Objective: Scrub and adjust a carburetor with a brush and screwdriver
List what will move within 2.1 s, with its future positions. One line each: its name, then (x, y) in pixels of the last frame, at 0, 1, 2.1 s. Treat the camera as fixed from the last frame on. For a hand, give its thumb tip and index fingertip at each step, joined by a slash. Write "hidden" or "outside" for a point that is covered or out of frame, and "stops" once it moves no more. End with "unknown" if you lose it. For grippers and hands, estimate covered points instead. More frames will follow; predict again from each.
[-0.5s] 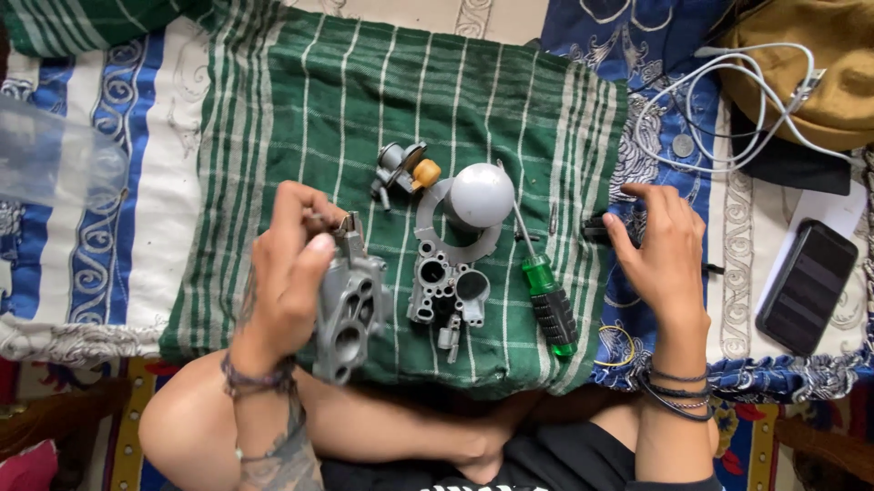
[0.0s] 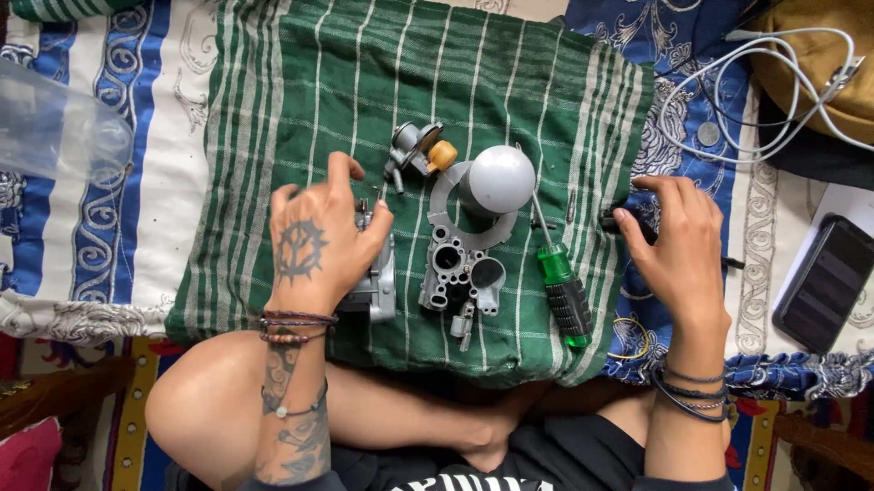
gray metal carburetor bowl housing: (370, 270) (354, 258) (332, 261)
carburetor body with round bores: (463, 278) (481, 289) (487, 293)
left hand: (379, 199)/(354, 181) (359, 292)/(376, 208) (493, 309)/(490, 248)
right hand: (621, 211)/(637, 186) (490, 329)/(496, 261) (545, 273)/(548, 256)

